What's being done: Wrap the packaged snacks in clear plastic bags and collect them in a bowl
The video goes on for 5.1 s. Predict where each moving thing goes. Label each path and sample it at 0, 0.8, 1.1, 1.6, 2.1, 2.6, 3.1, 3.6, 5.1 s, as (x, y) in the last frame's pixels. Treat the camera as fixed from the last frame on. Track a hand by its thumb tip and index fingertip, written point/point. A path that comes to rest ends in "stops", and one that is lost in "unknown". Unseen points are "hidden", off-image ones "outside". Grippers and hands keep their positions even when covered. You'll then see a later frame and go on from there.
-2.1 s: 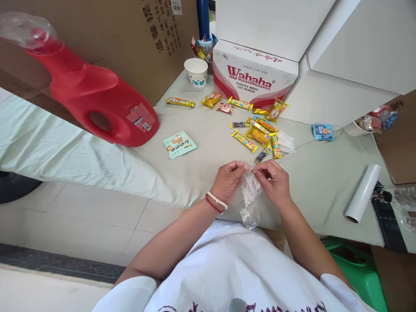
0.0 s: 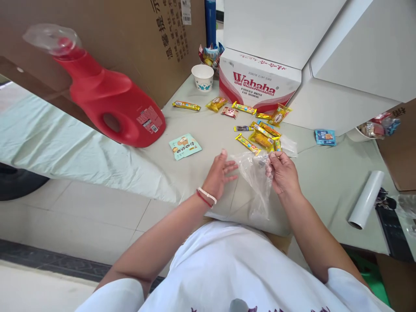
clear plastic bag: (256, 180) (241, 180) (245, 167) (243, 161) (244, 156) (242, 163) (250, 170) (248, 168) (245, 168)
left hand: (228, 149)/(230, 156) (235, 164)/(232, 166) (235, 160)/(227, 160) (235, 180)/(234, 148) (237, 172)/(244, 164) (225, 194)/(234, 193) (236, 188)/(244, 188) (246, 204)/(244, 197) (242, 195)/(244, 197)
right hand: (269, 151)/(272, 157) (262, 163)/(253, 172) (255, 171)/(258, 175) (251, 170)/(254, 173) (252, 169)/(255, 171) (253, 163)/(257, 166) (260, 179)/(259, 184) (253, 184)/(259, 189) (250, 196)/(253, 195)

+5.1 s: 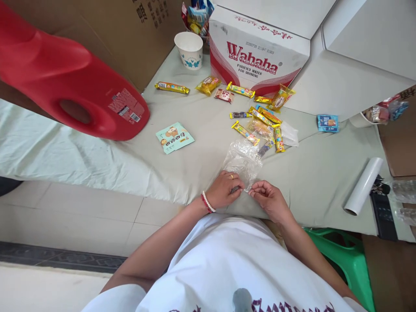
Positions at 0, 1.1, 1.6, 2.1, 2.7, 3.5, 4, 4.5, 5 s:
clear plastic bag: (244, 161) (244, 164) (242, 162) (243, 160) (242, 160) (243, 156) (244, 156) (246, 150) (245, 154)
right hand: (249, 192)/(253, 190) (248, 196)/(247, 197) (252, 191)/(253, 190) (250, 190)/(250, 193) (246, 188)/(246, 192) (247, 189)/(247, 189) (248, 188)/(248, 191) (248, 189)/(250, 193) (249, 190)/(251, 194)

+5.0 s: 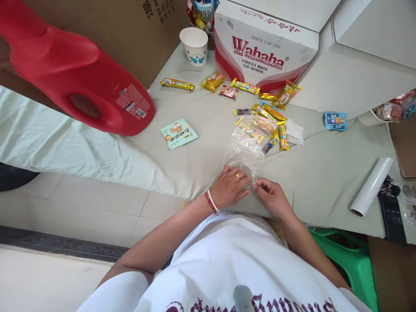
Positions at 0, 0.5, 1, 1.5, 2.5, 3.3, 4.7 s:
clear plastic bag: (248, 151) (251, 154) (252, 156) (251, 157) (239, 184) (256, 169) (261, 181)
left hand: (250, 190)/(248, 182) (246, 188)/(247, 185) (247, 186)/(247, 186) (248, 185)/(245, 189) (237, 180)/(237, 184) (259, 178)/(255, 184) (243, 171)/(237, 177)
right hand: (252, 187)/(254, 190) (253, 187)/(255, 191) (253, 185)/(251, 186) (260, 180)/(256, 175) (246, 185)/(246, 186) (255, 185)/(256, 185) (285, 192)/(283, 191)

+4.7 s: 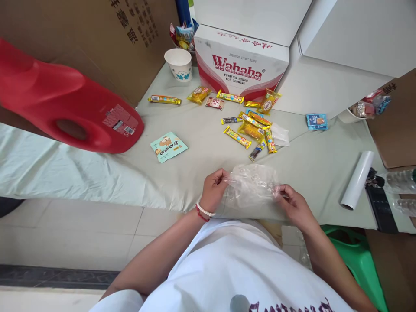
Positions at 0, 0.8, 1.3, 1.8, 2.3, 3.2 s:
clear plastic bag: (251, 185) (233, 189) (224, 184) (232, 188) (229, 186) (234, 182)
left hand: (232, 178)/(227, 183) (228, 172)/(230, 201) (193, 167)/(203, 186) (212, 182)/(214, 175) (195, 162)/(196, 168) (218, 179)/(213, 160)
right hand: (274, 193)/(273, 192) (234, 194)/(234, 180) (253, 169)/(255, 172) (250, 186)/(241, 169) (256, 160)/(258, 166) (276, 115)/(278, 118)

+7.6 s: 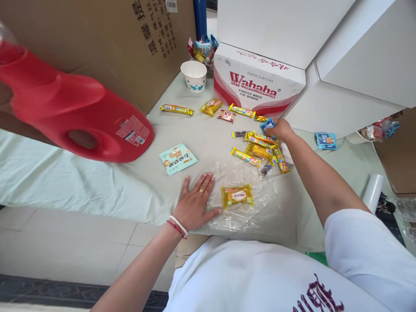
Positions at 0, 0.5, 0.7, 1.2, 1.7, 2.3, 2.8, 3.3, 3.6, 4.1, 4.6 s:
clear plastic bag: (246, 199) (246, 199) (246, 199) (246, 199) (246, 199) (239, 201) (235, 190) (231, 188) (233, 184) stops
left hand: (221, 209)/(216, 179) (220, 208)/(215, 179) (220, 211)/(215, 182) (217, 215)/(211, 184) (210, 212)/(208, 187) (210, 242)/(219, 226) (206, 209)/(207, 211) (205, 192)/(201, 201) (191, 197)/(188, 194) (237, 200)/(243, 189) (238, 200)/(242, 192)

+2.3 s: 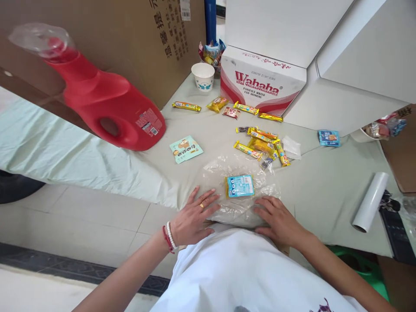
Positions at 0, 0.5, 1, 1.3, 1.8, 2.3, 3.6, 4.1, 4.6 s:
clear plastic bag: (240, 189) (236, 178) (233, 176) (235, 174) (233, 172) (236, 172) (238, 183) (239, 184) (246, 182)
left hand: (212, 223)/(221, 210) (209, 192)/(210, 195) (209, 179)/(206, 187) (197, 180)/(194, 178) (238, 187)/(244, 177) (239, 187)/(243, 181) (206, 161)/(205, 155) (224, 185)/(218, 186) (237, 187)/(241, 180)
right hand: (258, 228)/(253, 213) (258, 182)/(256, 185) (256, 175)/(250, 170) (238, 187)/(231, 182) (246, 177)/(237, 178) (241, 160)/(240, 160) (245, 195)/(229, 191) (243, 193)/(229, 192) (260, 198)/(253, 192)

